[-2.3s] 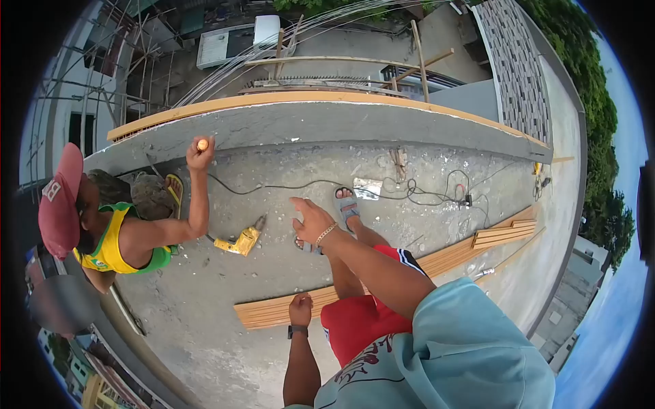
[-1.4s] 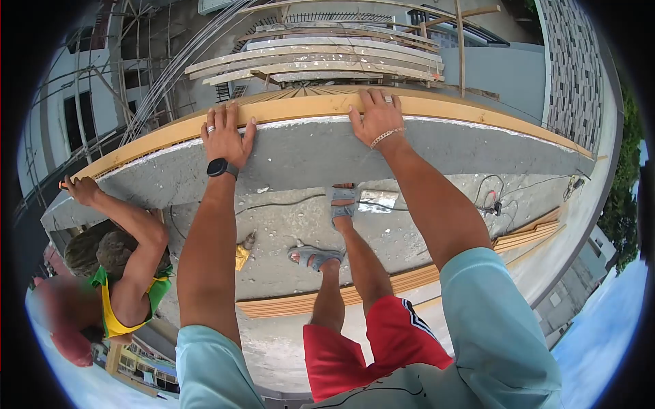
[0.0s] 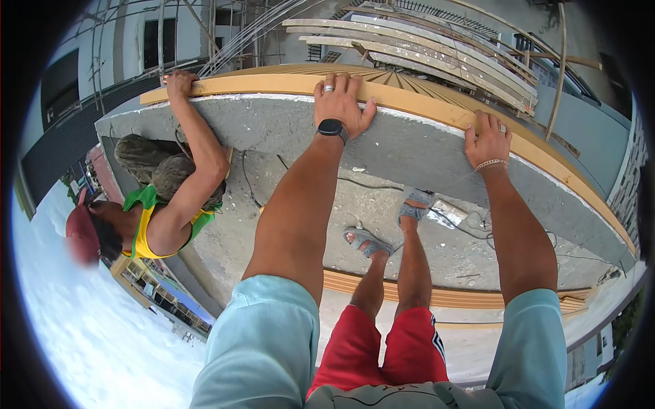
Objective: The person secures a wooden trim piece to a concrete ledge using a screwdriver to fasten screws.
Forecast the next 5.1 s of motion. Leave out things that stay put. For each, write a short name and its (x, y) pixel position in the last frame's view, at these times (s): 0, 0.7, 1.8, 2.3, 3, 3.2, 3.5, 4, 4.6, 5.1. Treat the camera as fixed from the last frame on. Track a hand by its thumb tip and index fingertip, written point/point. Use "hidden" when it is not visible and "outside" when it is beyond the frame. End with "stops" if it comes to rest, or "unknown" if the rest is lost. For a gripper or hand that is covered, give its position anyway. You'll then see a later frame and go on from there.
long tan wooden trim panel: (384, 94) (370, 92) (365, 89) (366, 90) (396, 99) (399, 99) (403, 98) (356, 87) stops

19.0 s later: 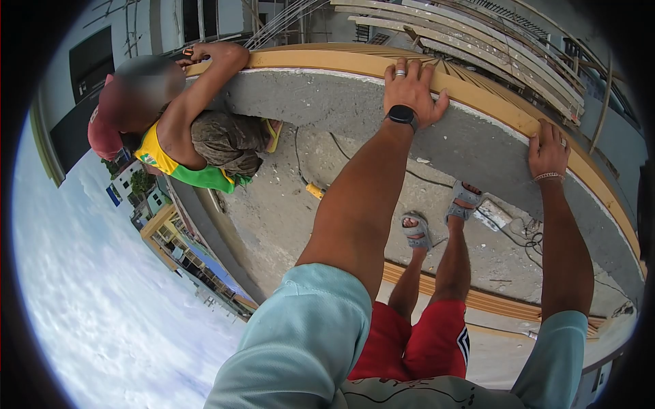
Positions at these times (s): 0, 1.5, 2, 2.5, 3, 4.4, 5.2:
long tan wooden trim panel: (435, 80) (435, 80) (435, 80) (435, 81) (432, 78) (494, 106) (496, 106)

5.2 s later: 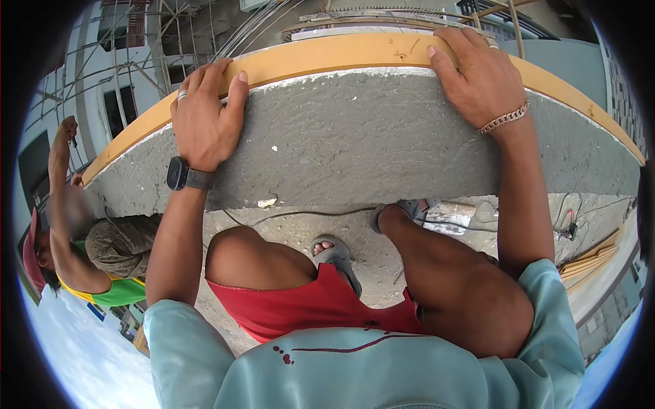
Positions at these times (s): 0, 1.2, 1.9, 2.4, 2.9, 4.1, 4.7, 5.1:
long tan wooden trim panel: (343, 51) (356, 46) (365, 47) (349, 47) (364, 47) (358, 47) stops
left hand: (241, 79)/(226, 60) (242, 64)/(223, 64) (247, 65)/(226, 65) (250, 61)/(232, 65) stops
right hand: (437, 53)/(446, 39) (393, 14)/(412, 18) (393, 27)/(413, 25) (399, 25)/(407, 24) (398, 21)/(412, 25) stops

